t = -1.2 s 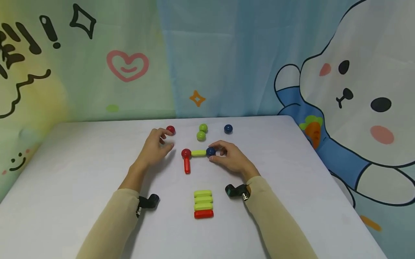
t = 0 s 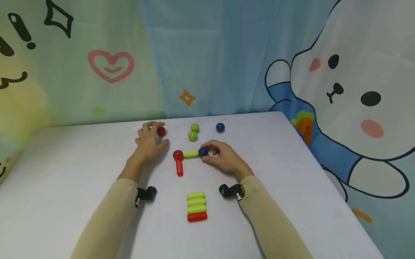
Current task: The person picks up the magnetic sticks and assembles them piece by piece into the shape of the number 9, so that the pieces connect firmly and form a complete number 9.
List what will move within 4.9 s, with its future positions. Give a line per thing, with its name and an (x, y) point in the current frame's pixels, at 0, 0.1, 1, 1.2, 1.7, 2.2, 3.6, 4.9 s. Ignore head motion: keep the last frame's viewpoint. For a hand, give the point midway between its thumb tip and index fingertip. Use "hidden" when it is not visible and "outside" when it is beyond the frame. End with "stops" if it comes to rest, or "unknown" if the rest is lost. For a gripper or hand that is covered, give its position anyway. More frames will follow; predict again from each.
red magnetic ball: (161, 131) (161, 131) (162, 134) (163, 136) (163, 137) (167, 140) (167, 171) (173, 178)
left hand: (172, 132) (172, 131) (173, 136) (174, 137) (174, 136) (177, 139) (175, 170) (179, 178)
right hand: (207, 153) (208, 152) (207, 152) (208, 152) (206, 151) (201, 150) (184, 161) (182, 162)

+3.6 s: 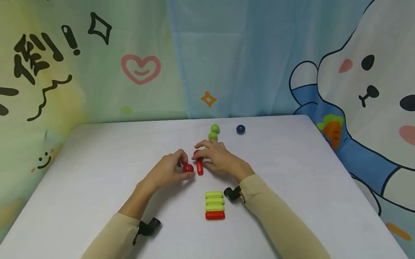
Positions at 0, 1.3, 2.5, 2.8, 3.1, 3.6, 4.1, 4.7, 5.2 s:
red magnetic ball: (188, 169) (194, 176) (196, 176) stops
left hand: (195, 168) (199, 176) (203, 176) stops
right hand: (204, 161) (202, 162) (224, 154) (225, 153) (224, 152) (224, 151) (224, 150) (226, 152) (228, 154)

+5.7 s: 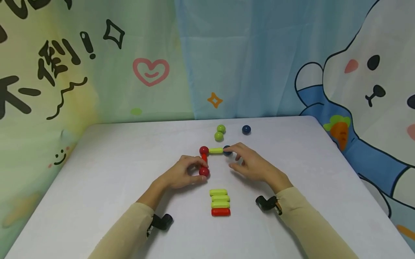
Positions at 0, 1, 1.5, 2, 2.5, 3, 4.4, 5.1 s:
yellow-green magnetic stick: (219, 192) (219, 192) (219, 192) (219, 192) (218, 194) (221, 190) (221, 174) (217, 172)
right hand: (231, 157) (225, 171) (222, 178) (219, 183) (222, 188) (224, 188) (223, 173) (221, 172)

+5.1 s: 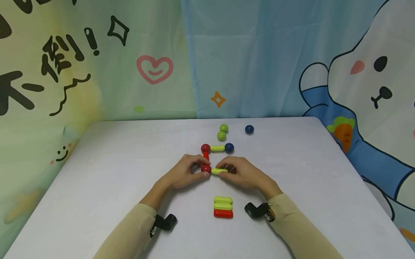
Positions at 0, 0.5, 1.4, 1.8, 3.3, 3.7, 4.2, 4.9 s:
right hand: (223, 171) (225, 170) (227, 166) (229, 166) (231, 179) (228, 186) (226, 193) (233, 195)

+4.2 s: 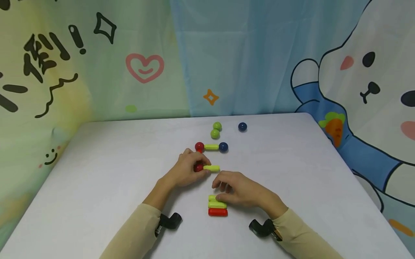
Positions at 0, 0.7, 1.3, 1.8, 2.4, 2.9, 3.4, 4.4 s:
yellow-green magnetic stick: (217, 199) (223, 194) (224, 191) (227, 179) (232, 172) (229, 165) (231, 161) (227, 155)
left hand: (214, 168) (214, 168) (214, 168) (215, 167) (215, 152) (217, 145) (217, 144) (220, 146)
right hand: (220, 191) (227, 193) (226, 190) (230, 178) (234, 173) (233, 167) (236, 162) (232, 158)

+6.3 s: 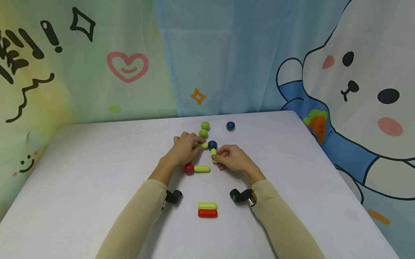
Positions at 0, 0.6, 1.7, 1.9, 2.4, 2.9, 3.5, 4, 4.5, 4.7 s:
dark blue magnetic ball: (231, 126) (231, 126) (231, 126) (231, 126) (231, 128) (232, 129) (232, 134) (235, 139) (234, 145) (234, 147)
left hand: (209, 145) (207, 147) (204, 151) (204, 152) (207, 155) (206, 156) (207, 158) (207, 161) (206, 168) (205, 170)
right hand: (219, 157) (219, 157) (230, 127) (232, 127) (233, 130) (231, 129) (232, 133) (235, 137) (234, 144) (234, 146)

